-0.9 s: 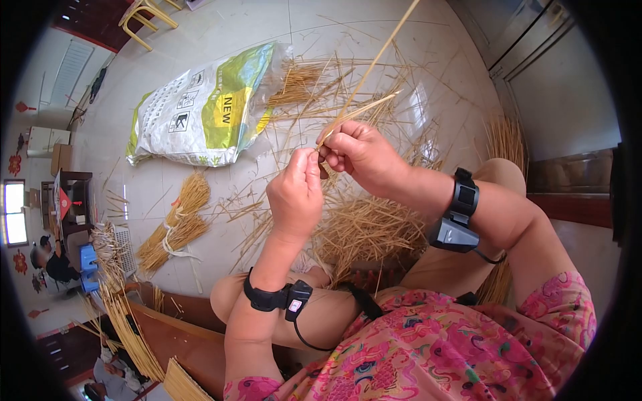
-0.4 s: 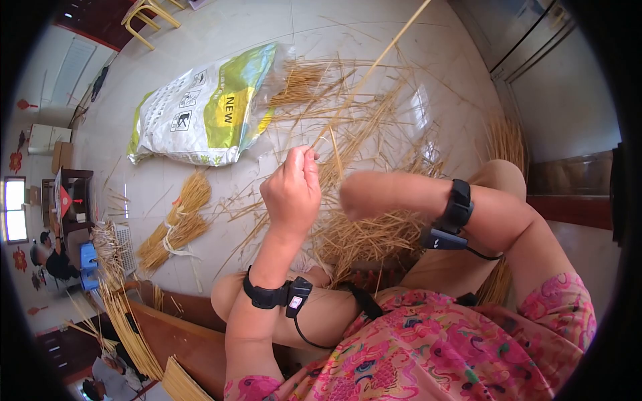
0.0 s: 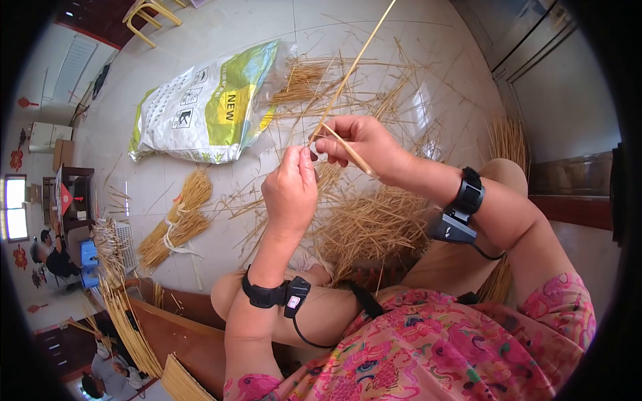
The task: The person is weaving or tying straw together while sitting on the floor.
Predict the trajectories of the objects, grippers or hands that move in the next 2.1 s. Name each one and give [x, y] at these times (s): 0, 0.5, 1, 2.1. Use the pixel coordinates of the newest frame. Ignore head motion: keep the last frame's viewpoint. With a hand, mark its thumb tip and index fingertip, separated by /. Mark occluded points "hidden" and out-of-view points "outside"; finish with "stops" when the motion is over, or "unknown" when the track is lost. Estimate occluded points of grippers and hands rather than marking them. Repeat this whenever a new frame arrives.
long straw stalk: [351, 71] [369, 72] [362, 72] [351, 72]
left hand: [307, 153]/[308, 156] [318, 153]/[319, 163] [311, 153]/[314, 160] [314, 153]/[315, 154]
right hand: [319, 143]/[318, 147] [328, 137]/[329, 142] [355, 215]/[367, 204] [330, 130]/[319, 136]

